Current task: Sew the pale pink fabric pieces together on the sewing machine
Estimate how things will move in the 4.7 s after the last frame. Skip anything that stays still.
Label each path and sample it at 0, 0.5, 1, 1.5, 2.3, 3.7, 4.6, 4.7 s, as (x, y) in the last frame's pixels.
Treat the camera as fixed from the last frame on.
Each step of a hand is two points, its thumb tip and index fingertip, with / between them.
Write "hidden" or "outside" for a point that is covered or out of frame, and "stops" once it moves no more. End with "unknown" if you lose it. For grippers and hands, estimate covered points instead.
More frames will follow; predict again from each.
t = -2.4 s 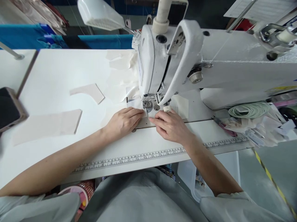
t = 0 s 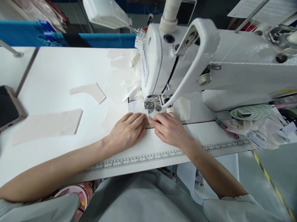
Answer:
layered pale pink fabric panel: (130, 113) (129, 108) (127, 103) (125, 102) (125, 99) stops
small curved pale pink fabric piece: (92, 90) (92, 90) (92, 90) (92, 90) (90, 93) (102, 112) (135, 119) (136, 120)
left hand: (145, 128)/(148, 121) (142, 124)/(147, 117) (142, 117)/(146, 110) (142, 116)/(145, 108) (97, 98)/(98, 100) (107, 107)/(109, 108) (130, 138)/(134, 123) (123, 137)/(129, 123)
right hand: (156, 124)/(148, 120) (156, 120)/(147, 115) (156, 114)/(152, 109) (158, 106)/(162, 111) (158, 116)/(155, 115) (157, 117)/(155, 118) (149, 126)/(145, 119) (150, 125)/(146, 118)

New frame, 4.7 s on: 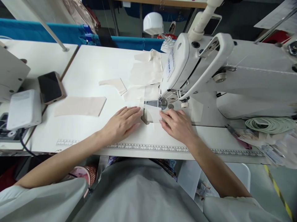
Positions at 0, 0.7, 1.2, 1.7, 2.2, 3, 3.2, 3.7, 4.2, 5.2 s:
long pale pink fabric piece: (81, 107) (84, 107) (84, 108) (112, 123) (115, 134) (136, 126) (140, 119) (142, 116) stops
left hand: (138, 124)/(143, 114) (91, 109)/(92, 112) (92, 114)/(94, 116) (132, 141)/(129, 127) (123, 157)/(129, 151) (154, 116)/(153, 118) (155, 110)/(154, 112) (154, 108)/(154, 109) stops
right hand: (161, 119)/(159, 113) (165, 117)/(160, 113) (165, 117)/(161, 113) (166, 118)/(161, 113) (159, 133)/(150, 133) (158, 135)/(149, 135) (161, 128)/(153, 128) (160, 126)/(154, 127) (160, 125)/(155, 128) (162, 116)/(160, 110)

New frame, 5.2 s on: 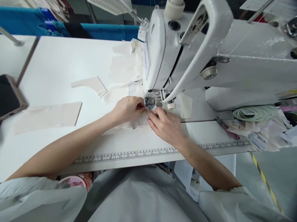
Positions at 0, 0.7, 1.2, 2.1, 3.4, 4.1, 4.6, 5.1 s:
small sheer fabric piece: (186, 105) (186, 105) (186, 105) (186, 105) (187, 105) (171, 134) (141, 120) (144, 117)
left hand: (142, 109)/(142, 109) (122, 112)/(121, 108) (127, 119)/(132, 115) (127, 120)/(137, 116) (187, 119)/(186, 114) (183, 140)/(169, 138) (138, 117)/(136, 120) (140, 107)/(141, 109)
right hand: (150, 118)/(148, 111) (153, 117)/(147, 111) (155, 117)/(147, 111) (165, 115)/(157, 108) (223, 102)/(215, 99) (196, 149)/(195, 151) (145, 143)/(138, 144) (146, 131)/(142, 132)

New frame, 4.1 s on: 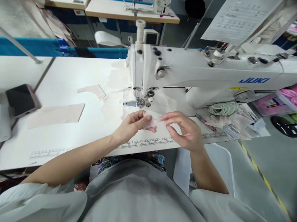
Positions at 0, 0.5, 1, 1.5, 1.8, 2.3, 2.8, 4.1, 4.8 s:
long pale pink fabric piece: (120, 117) (120, 117) (120, 117) (120, 117) (120, 117) (122, 113) (123, 114) (121, 111) (121, 110)
small sheer fabric piece: (152, 120) (133, 116) (136, 115) (136, 115) (136, 115) (136, 116) (136, 117) (135, 114) (135, 114)
left hand: (157, 118)/(151, 122) (130, 112)/(129, 115) (132, 106)/(133, 108) (133, 106)/(134, 108) (134, 106)/(134, 108) (133, 106)/(134, 108) (133, 107)/(134, 107) (135, 116)/(137, 109) (135, 116)/(136, 108)
right hand: (169, 127)/(165, 125) (134, 129)/(129, 130) (136, 120)/(133, 123) (137, 121)/(134, 124) (137, 121)/(135, 124) (143, 116)/(139, 116) (141, 118)/(139, 113) (140, 113)/(139, 107) (140, 112)/(139, 107)

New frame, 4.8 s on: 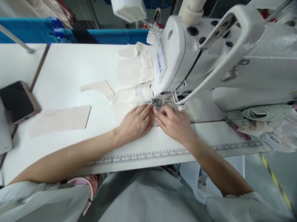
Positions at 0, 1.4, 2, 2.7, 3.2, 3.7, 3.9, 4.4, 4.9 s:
left hand: (151, 121)/(152, 111) (151, 120)/(154, 112) (151, 124)/(153, 123) (154, 124)/(155, 122) stops
right hand: (157, 117)/(154, 109) (164, 115)/(161, 114) (162, 125)/(160, 125) (165, 129)/(160, 126) (163, 130)/(160, 127) (163, 130)/(160, 128) (163, 129)/(159, 127) stops

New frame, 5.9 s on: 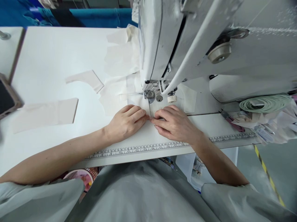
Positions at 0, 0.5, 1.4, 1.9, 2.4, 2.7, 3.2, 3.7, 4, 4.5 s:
long pale pink fabric piece: (125, 104) (125, 105) (126, 106) (126, 106) (125, 100) (125, 97) (125, 92) (125, 90) (124, 87) (130, 87)
small sheer fabric piece: (142, 105) (141, 105) (141, 105) (140, 104) (139, 99) (139, 95) (138, 91) (137, 88) hidden hidden
pile of sewn pale pink fabric: (122, 51) (122, 51) (122, 51) (122, 51) (122, 51) (122, 51) (122, 51) (122, 51) (122, 51) (130, 46)
left hand: (144, 119)/(148, 119) (145, 119)/(148, 118) (146, 124)/(146, 123) (146, 126)/(145, 121) (144, 119)/(147, 111) (143, 116)/(145, 107) (142, 108)/(145, 101) (142, 107)/(146, 98) (137, 97)/(141, 90) (131, 57)/(136, 54)
right hand: (156, 124)/(150, 122) (161, 121)/(154, 120) (155, 124)/(150, 121) (154, 122)/(150, 119) (153, 116)/(148, 110) (154, 111)/(148, 106) (155, 106)/(151, 101) (159, 97)/(160, 100) (160, 100)/(158, 102) (159, 103)/(158, 104)

